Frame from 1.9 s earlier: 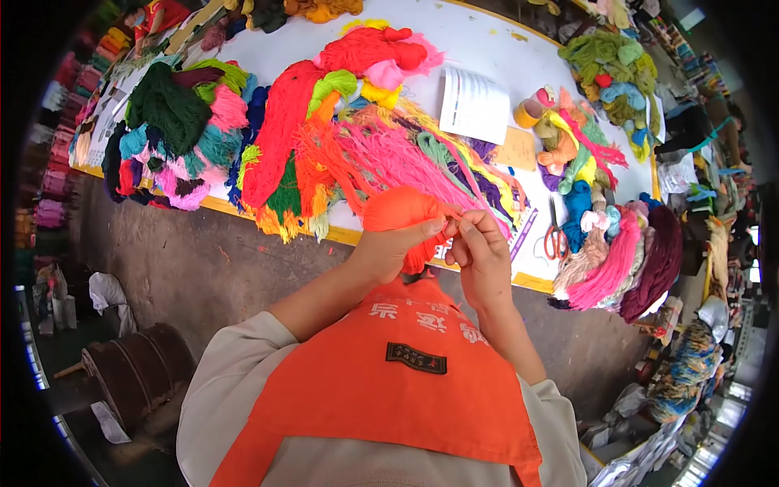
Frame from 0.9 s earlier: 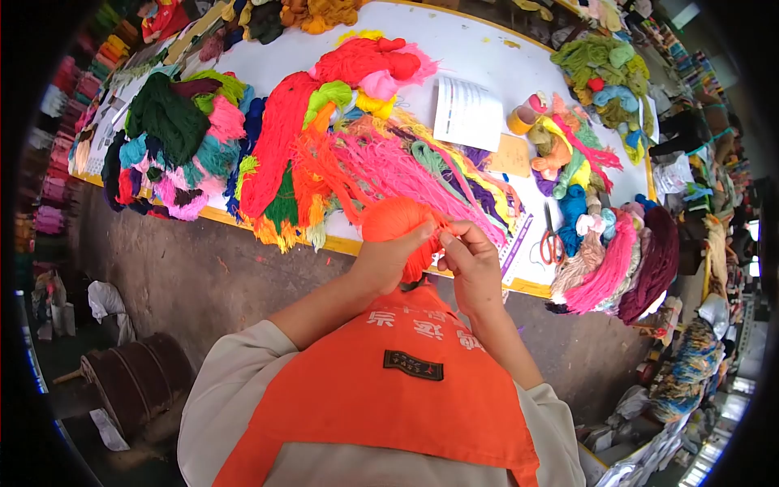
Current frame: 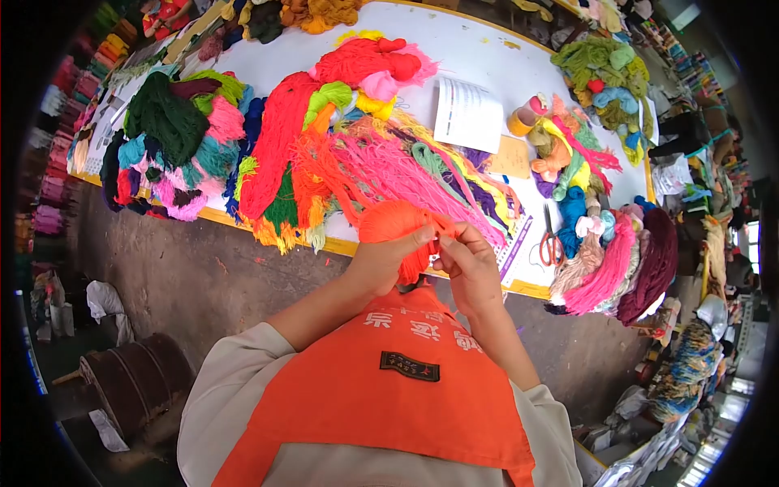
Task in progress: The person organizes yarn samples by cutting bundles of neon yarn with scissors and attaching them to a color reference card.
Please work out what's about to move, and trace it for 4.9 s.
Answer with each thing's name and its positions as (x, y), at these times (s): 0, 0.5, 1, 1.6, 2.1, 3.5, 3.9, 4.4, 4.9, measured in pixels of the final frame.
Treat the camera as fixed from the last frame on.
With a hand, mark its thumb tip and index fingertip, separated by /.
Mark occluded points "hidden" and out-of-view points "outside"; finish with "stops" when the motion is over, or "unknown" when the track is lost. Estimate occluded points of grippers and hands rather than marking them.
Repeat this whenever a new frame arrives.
neon orange yarn skein: (397, 231) (395, 232) (397, 233) (400, 235) (403, 241) (279, 250) (386, 265) (385, 247) (404, 245)
thin bundle of neon orange yarn strands: hidden hidden hidden hidden hidden (520, 334) (442, 284) (481, 287) (458, 247)
left hand: (424, 226)/(434, 222) (415, 215)/(439, 218) (424, 222)/(445, 223) (425, 227)/(437, 225) (428, 233)/(444, 232) (273, 240)/(300, 221) (423, 286)/(429, 275) (395, 239)/(405, 247) (454, 250)/(451, 255)
right hand: (445, 237)/(443, 231) (449, 232)/(444, 226) (439, 238)/(439, 228) (442, 239)/(439, 232) (440, 246)/(440, 239) (507, 310)/(502, 314) (446, 285)/(442, 296) (536, 287)/(531, 289) (465, 250)/(466, 250)

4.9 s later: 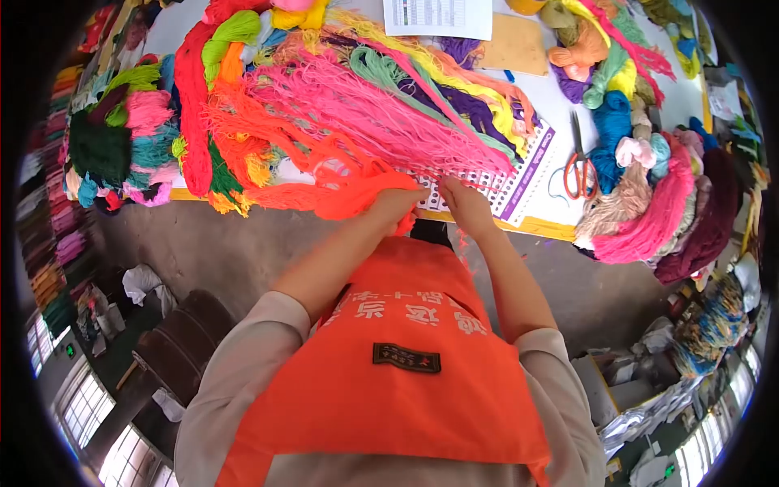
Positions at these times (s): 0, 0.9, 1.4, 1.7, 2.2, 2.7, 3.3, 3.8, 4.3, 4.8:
neon orange yarn skein: (355, 196) (380, 187) (376, 182) (392, 188) (375, 181) (372, 174) (335, 172) (315, 199) (243, 275) (224, 295)
thin bundle of neon orange yarn strands: (428, 192) (429, 181) (425, 180) (432, 186) (421, 176) (433, 184) (394, 177) (256, 160) hidden hidden
left hand: (427, 193)/(427, 198) (417, 181)/(416, 191) (413, 177)/(414, 180) (430, 189)/(440, 188) (381, 163)/(390, 170) (421, 174)/(422, 170) (345, 156)/(350, 158) (308, 182)/(353, 155) (239, 282)/(285, 248) (225, 294)/(257, 275)
right hand: (444, 192)/(447, 189) (448, 192)/(449, 183) (446, 190)/(447, 183) (445, 189)/(447, 181) (443, 191)/(448, 181) (442, 192)/(446, 183) (444, 184)/(446, 182) (396, 200)/(400, 188) (292, 278)/(293, 272) (269, 310)/(267, 298)

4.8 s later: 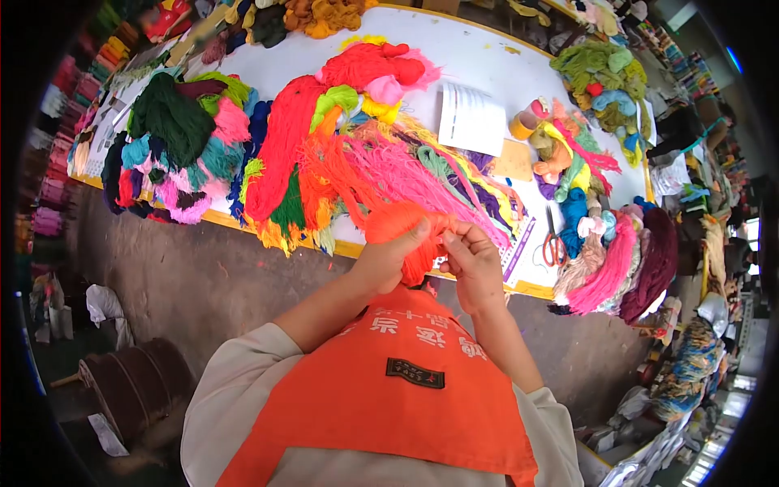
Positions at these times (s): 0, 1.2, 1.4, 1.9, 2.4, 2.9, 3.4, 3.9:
neon orange yarn skein: (402, 233) (420, 251) (420, 251) (420, 250) (414, 243) (411, 239) (416, 238) (419, 240)
left hand: (422, 221)/(441, 218) (454, 258)/(467, 237) (452, 256)/(465, 237) (453, 256)/(462, 233) (441, 239)/(458, 234) (436, 230)/(455, 229) (444, 239)/(456, 231) (447, 243)/(453, 230)
right hand: (451, 234)/(446, 231) (459, 255)/(457, 249) (465, 253)/(465, 251) (463, 247)/(460, 245) (451, 252)/(449, 248) (469, 242)/(463, 237) (458, 248)/(458, 245) (465, 248)/(459, 237)

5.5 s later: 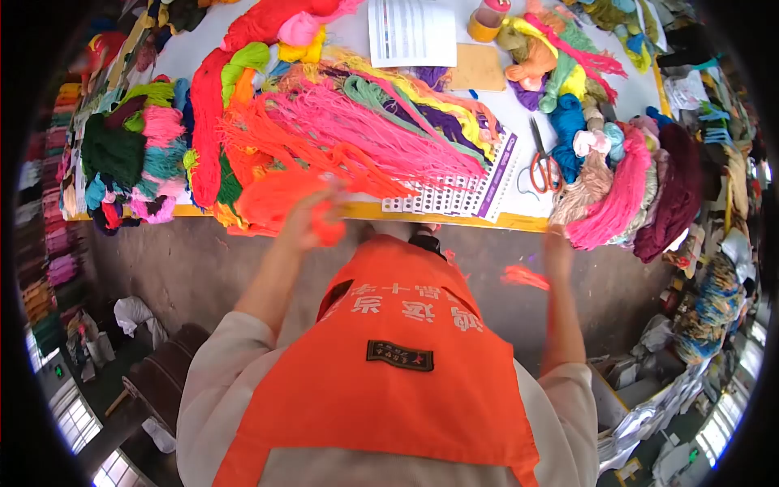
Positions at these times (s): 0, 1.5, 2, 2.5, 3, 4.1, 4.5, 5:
neon orange yarn skein: (290, 205) (370, 182) (380, 187) (336, 160) (365, 176) (286, 203) (260, 224) (267, 227)
thin bundle of neon orange yarn strands: (528, 276) (420, 186) (429, 196) (390, 172) (421, 191) hidden hidden hidden
left hand: (325, 190)/(341, 182) (410, 183)/(409, 184) (436, 203)/(433, 206) (325, 138)/(331, 138) (412, 193)/(407, 190) (301, 194)/(340, 173) (280, 213)/(303, 203) (277, 210)/(312, 198)
right hand: (552, 235)/(554, 233) (438, 192)/(439, 187) (437, 197)/(436, 188) (435, 191)/(438, 187) (436, 189)/(439, 187) (339, 208)/(339, 204) (316, 226)/(310, 222) (326, 220)/(323, 215)

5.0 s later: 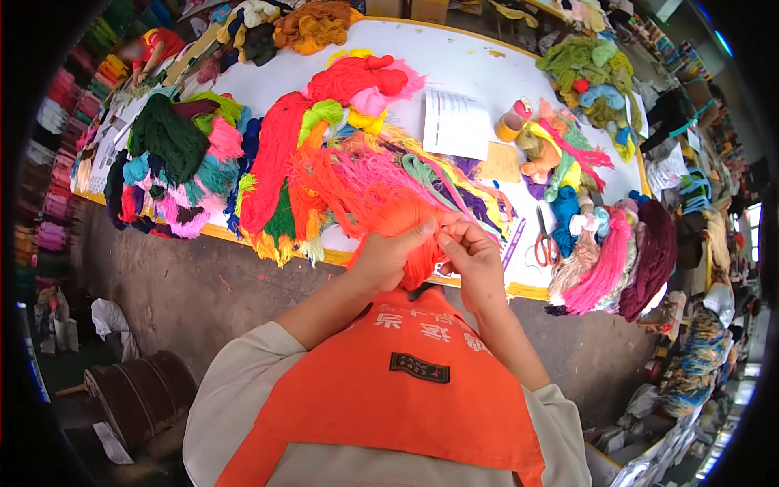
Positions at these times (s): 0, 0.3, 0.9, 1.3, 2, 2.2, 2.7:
left hand: (426, 217)/(447, 217) (437, 225)/(452, 219) (436, 221)/(454, 220) (436, 223)/(451, 221) (443, 225)/(456, 219) (443, 227)/(454, 215) (432, 216)/(452, 213)
right hand: (450, 234)/(445, 232) (457, 234)/(451, 233) (469, 230)/(461, 223) (463, 232)/(454, 225) (472, 230)/(464, 226) (458, 232)/(452, 228) (465, 227)/(460, 221)

